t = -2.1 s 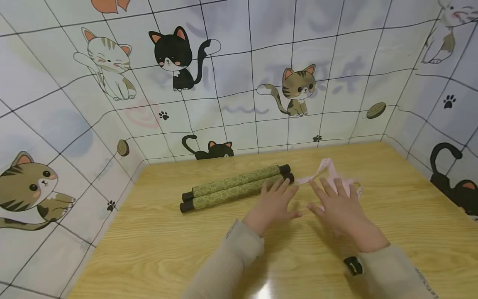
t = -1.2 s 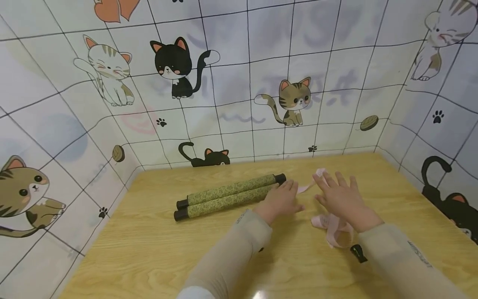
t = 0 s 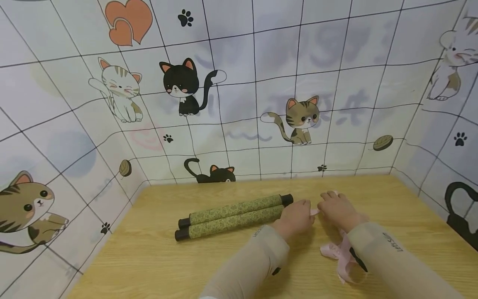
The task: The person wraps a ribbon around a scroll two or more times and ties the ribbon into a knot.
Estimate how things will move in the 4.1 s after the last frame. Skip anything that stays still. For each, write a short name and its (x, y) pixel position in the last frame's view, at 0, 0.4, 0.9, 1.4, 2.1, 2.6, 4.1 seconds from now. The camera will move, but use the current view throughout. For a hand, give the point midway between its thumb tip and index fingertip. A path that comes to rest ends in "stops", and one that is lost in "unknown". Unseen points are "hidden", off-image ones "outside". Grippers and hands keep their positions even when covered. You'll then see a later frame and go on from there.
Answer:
pink ribbon: (338, 250) (340, 251) (339, 249) (341, 249) (340, 251) (341, 253) (310, 215)
left hand: (316, 209) (320, 211) (317, 212) (317, 216) (302, 213) (265, 201) (128, 213)
right hand: (325, 211) (327, 215) (325, 213) (320, 215) (311, 214) (315, 216) (385, 218)

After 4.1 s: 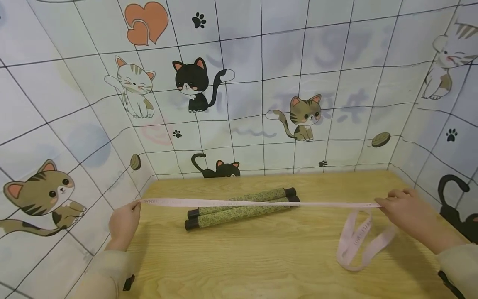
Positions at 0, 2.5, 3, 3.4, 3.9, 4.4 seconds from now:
pink ribbon: (314, 204) (297, 243) (296, 241) (271, 238) stops
left hand: (141, 203) (110, 218) (112, 213) (128, 203) (154, 200) (186, 196)

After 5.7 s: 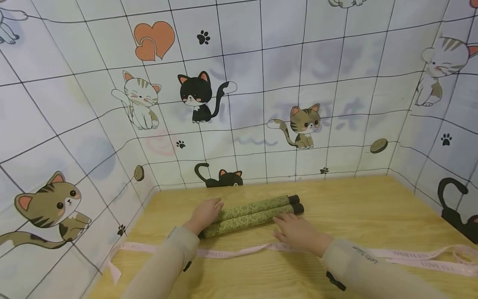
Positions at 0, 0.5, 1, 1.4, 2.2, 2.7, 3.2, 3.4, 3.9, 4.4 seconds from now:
green patterned scroll: (249, 216) (250, 215) (253, 213) (251, 212) (253, 213) (254, 212) (257, 206) (257, 206) (271, 211) (284, 227)
left hand: (226, 201) (233, 205) (238, 208) (241, 207) (248, 211) (250, 210) (251, 204) (252, 204) (266, 210) (280, 232)
right hand: (277, 226) (271, 226) (274, 220) (270, 218) (267, 211) (268, 212) (267, 205) (268, 201) (283, 201) (296, 219)

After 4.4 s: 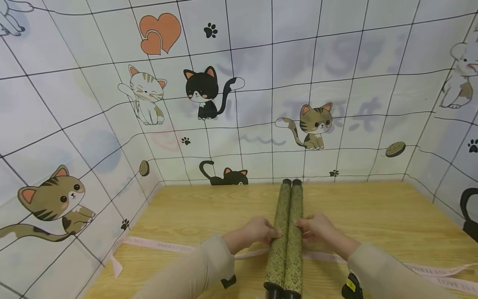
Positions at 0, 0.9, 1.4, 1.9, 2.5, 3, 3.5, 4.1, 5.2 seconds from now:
green patterned scroll: (288, 233) (294, 249) (295, 244) stops
pink ribbon: (309, 256) (309, 256) (309, 256) (199, 252) (197, 250) (199, 248) (315, 242) (316, 244) (316, 238)
left hand: (284, 237) (288, 259) (279, 247) (279, 249) unknown
right hand: (300, 224) (305, 243) (316, 249) (316, 255) (320, 247) (316, 240) (322, 241) (342, 245) (331, 219)

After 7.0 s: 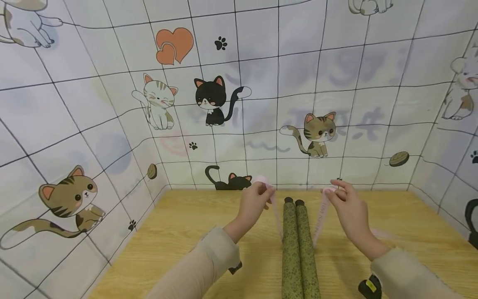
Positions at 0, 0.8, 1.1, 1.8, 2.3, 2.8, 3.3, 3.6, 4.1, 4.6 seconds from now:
pink ribbon: (319, 227) (294, 213) (298, 212) (301, 216) (300, 219) stops
left hand: (277, 190) (304, 185) (312, 189) (308, 190) (306, 190) (304, 190) (302, 188) (301, 181) (298, 179) (297, 179)
right hand: (331, 184) (318, 170) (318, 169) (318, 186) (308, 186) (305, 188) (307, 191) (306, 193) (306, 193) (309, 202)

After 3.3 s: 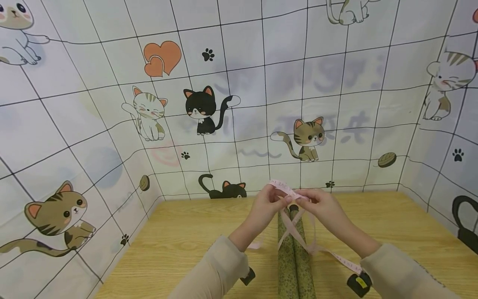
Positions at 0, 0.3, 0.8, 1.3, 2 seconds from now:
left hand: (293, 194) (291, 187) (288, 185) stops
right hand: (298, 196) (297, 198) (297, 199) (301, 207) (295, 207)

